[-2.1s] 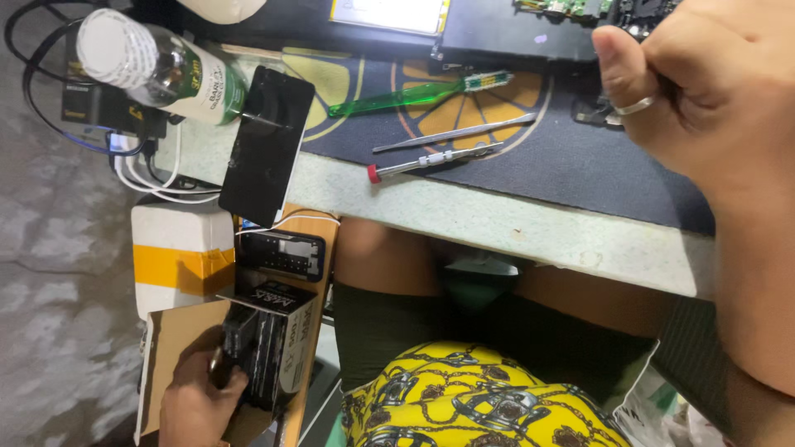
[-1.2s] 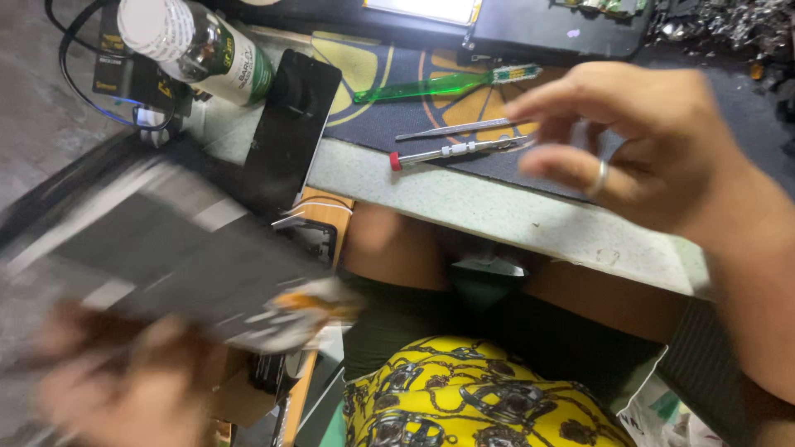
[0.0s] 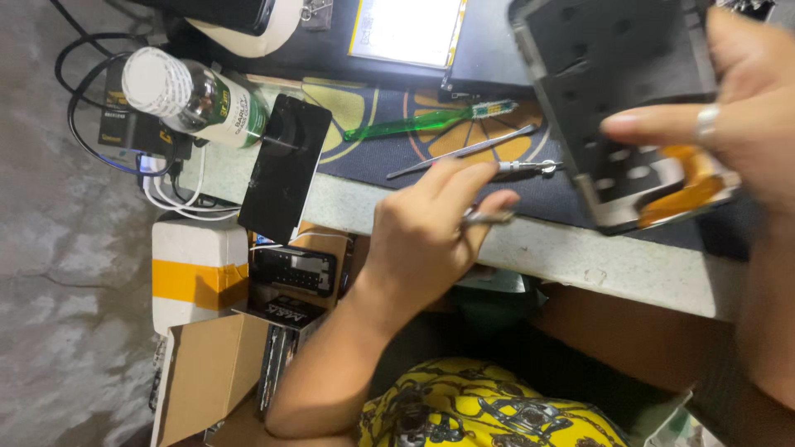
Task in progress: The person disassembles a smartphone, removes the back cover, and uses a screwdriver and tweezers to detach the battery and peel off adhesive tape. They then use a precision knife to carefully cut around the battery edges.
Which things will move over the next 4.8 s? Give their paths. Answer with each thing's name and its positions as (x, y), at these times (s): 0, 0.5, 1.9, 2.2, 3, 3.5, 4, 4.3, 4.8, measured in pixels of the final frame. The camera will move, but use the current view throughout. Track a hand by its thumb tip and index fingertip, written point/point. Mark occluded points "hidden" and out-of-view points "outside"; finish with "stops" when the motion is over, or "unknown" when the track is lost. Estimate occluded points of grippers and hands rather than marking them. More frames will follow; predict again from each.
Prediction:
opened smartphone with yellow-edged battery: (621, 106) (491, 143) (311, 168) (342, 153) (350, 145) (332, 144) (238, 154) (299, 166) (580, 160)
stack of stripped phone frames: (547, 112) (545, 131) (356, 163) (385, 149) (390, 147) (374, 154) (346, 159) (362, 155) (362, 155)
metal precision knife: (482, 217) (439, 225) (303, 230) (339, 203) (326, 200) (296, 209) (192, 210) (251, 215) (491, 175)
red-capped precision screwdriver: (512, 170) hidden (467, 163) (469, 166) (471, 165) (517, 162) stops
slim metal tweezers: (462, 151) (462, 151) (442, 155) (452, 154) (451, 155) (485, 146) (485, 146) hidden hidden
green toothbrush: (429, 120) (429, 120) (436, 123) (457, 129) (465, 136) (497, 127) stops
left hand: (510, 201)/(490, 166) (502, 247)/(430, 147) (346, 243)/(258, 166) (374, 222)/(292, 148) (372, 207)/(313, 155) (344, 197)/(308, 154) (223, 197)/(260, 166) (274, 198)/(306, 169) (535, 204)/(529, 193)
right hand: (613, 128)/(619, 65) (511, 185)/(502, 119) (467, 191)/(459, 124) (480, 175)/(481, 118) (475, 196)/(454, 139) (418, 273)/(369, 205) (417, 275)/(370, 206) (407, 249)/(392, 200) (647, 113)/(645, 70)

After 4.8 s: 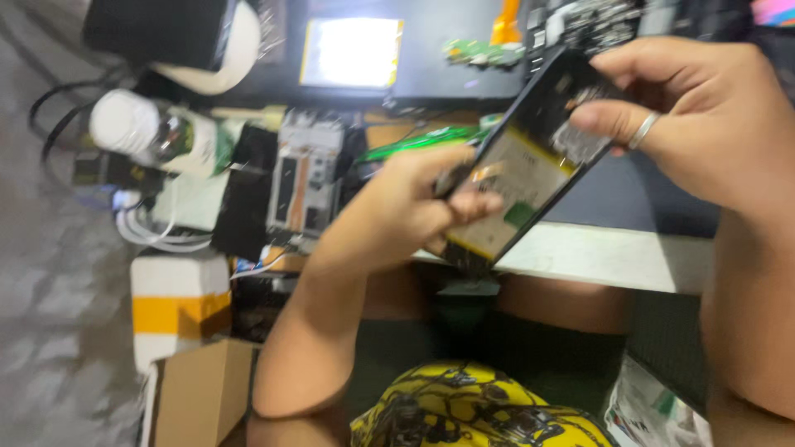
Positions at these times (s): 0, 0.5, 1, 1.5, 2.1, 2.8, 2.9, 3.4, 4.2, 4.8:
opened smartphone with yellow-edged battery: (528, 161) (599, 125) (606, 188) (601, 199) (601, 211) (612, 207) (613, 204) (606, 207) (608, 213) (603, 216)
metal precision knife: (450, 181) (515, 92) (576, 155) (561, 161) (580, 171) (552, 111) (533, 113) (511, 112) (469, 74) (508, 112)
left hand: (492, 205)/(487, 196) (562, 119)/(573, 93) (595, 186)/(602, 150) (581, 181)/(576, 161) (554, 161)/(553, 162) (627, 93)/(598, 95) (611, 89)/(595, 87) (528, 127)/(560, 89) (548, 59)/(523, 32) (478, 134)/(505, 101)
right hand: (580, 115)/(574, 77) (678, 95)/(690, 22) (667, 230)/(644, 121) (649, 249)/(659, 147) (655, 263)/(663, 162) (650, 261)/(659, 162) (637, 262)/(655, 163) (579, 255)/(615, 181) (586, 259)/(621, 191) (584, 260)/(621, 195)

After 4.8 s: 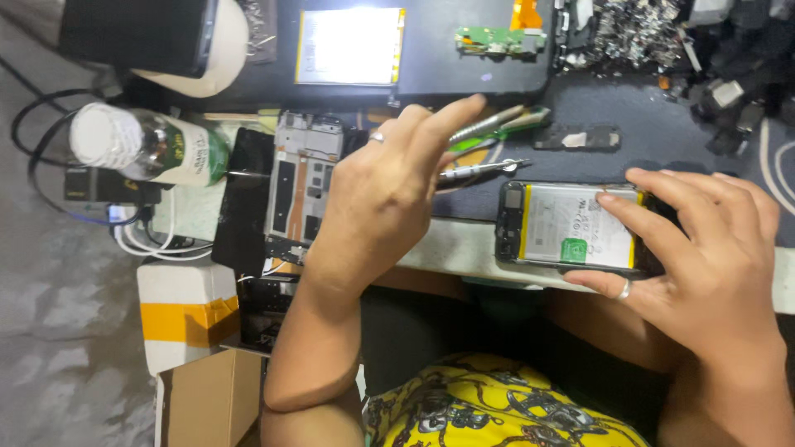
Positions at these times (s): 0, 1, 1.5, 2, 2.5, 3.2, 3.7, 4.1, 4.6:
opened smartphone with yellow-edged battery: (591, 227) (599, 225) (621, 219) (621, 219) (621, 219) (614, 217) (617, 203) stops
metal precision knife: (475, 128) (487, 139) (494, 145) (494, 145) (494, 145) hidden hidden hidden hidden
red-capped precision screwdriver: (470, 173) (515, 142) (488, 126) (457, 142) (445, 149) (504, 173) (546, 115) hidden hidden
small black plastic phone cover piece: (576, 139) (576, 139) (576, 139) (596, 136) hidden hidden hidden hidden hidden
left hand: (446, 151)/(472, 114) (489, 157)/(486, 134) (429, 147)/(431, 126) (391, 149)/(394, 129) (377, 155)/(389, 139) (525, 216)/(487, 159) (563, 123)/(549, 66) (578, 128)/(591, 74) (585, 139)/(609, 82)
right hand: (573, 271)/(612, 203) (575, 270)/(612, 197) (616, 201)/(631, 152) (625, 153)/(632, 140) outside (559, 258)/(576, 191) (563, 241)/(585, 175) (566, 244)/(585, 178) (567, 247)/(583, 182)

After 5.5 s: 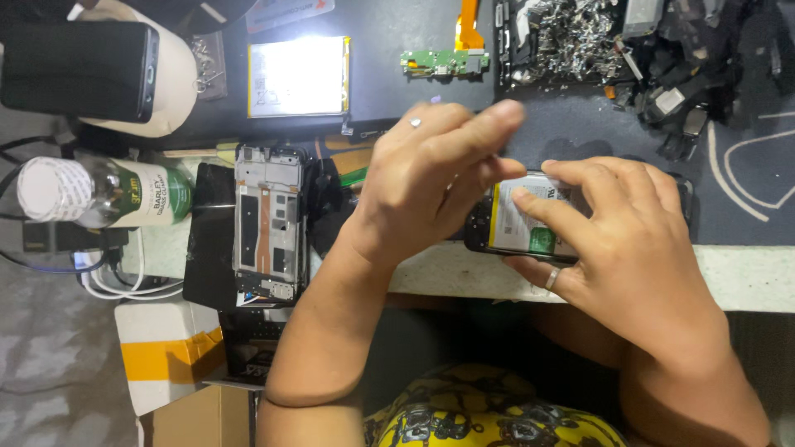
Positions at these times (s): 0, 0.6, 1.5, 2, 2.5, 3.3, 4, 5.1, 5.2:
opened smartphone with yellow-edged battery: (562, 220) (562, 219) (583, 219) (584, 219) (586, 217) (577, 218) stops
left hand: (511, 160)/(514, 105) (509, 164)/(527, 123) (509, 166)/(534, 123) (509, 161)/(521, 125) (509, 168)/(530, 122) (503, 160)/(508, 102) (502, 151)/(509, 112) (512, 154)/(517, 116) (511, 159)/(519, 113)
right hand: (518, 261)/(526, 199) (513, 263)/(526, 193) (525, 195)/(527, 167) (528, 189)/(526, 155) (529, 188)/(523, 164) (520, 185)/(516, 167) stops

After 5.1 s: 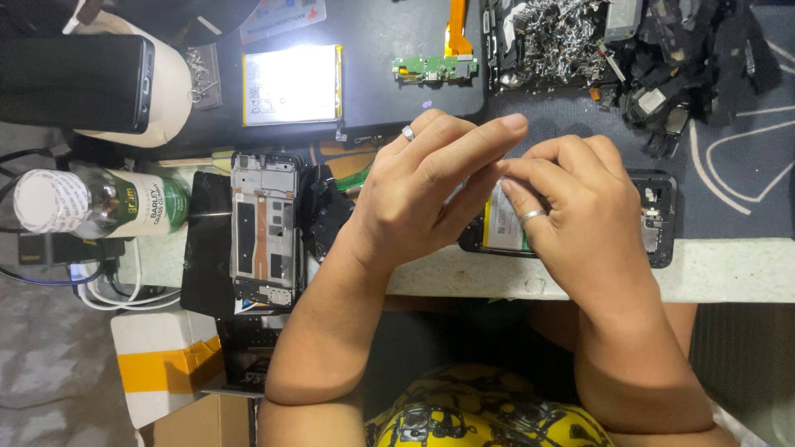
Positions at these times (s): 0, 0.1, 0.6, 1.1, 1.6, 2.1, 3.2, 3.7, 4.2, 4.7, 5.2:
opened smartphone with yellow-edged battery: (565, 216) (565, 216) (566, 215) (566, 217) (568, 217) (572, 216) (587, 218) stops
red-capped precision screwdriver: hidden hidden (482, 153) (475, 134) (468, 133) (472, 137) (466, 144) (480, 146) (487, 152) (502, 159) hidden
left hand: (501, 153)/(502, 115) (499, 158)/(504, 113) (491, 160)/(492, 109) (489, 142)/(462, 73) (490, 145)/(440, 66) (484, 157)/(448, 87) (484, 151)/(448, 95) (494, 157)/(473, 108) (495, 156)/(488, 108) (494, 171)/(509, 120) (498, 172)/(504, 126)

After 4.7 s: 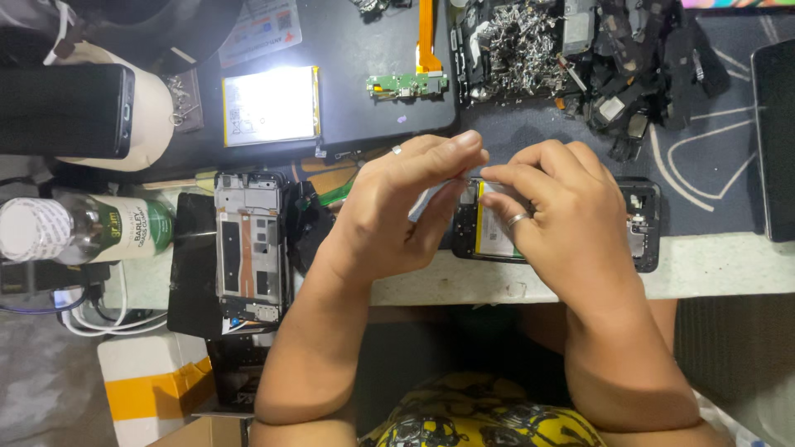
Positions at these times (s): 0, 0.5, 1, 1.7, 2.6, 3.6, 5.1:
red-capped precision screwdriver: (470, 166) hidden hidden hidden (457, 169) (453, 161) (449, 156)
left hand: (465, 178)/(471, 130) (470, 179)/(469, 135) (476, 176)/(467, 137) (467, 172)/(469, 141) (476, 175)/(466, 135) (471, 164)/(450, 109) (472, 170)/(423, 108)

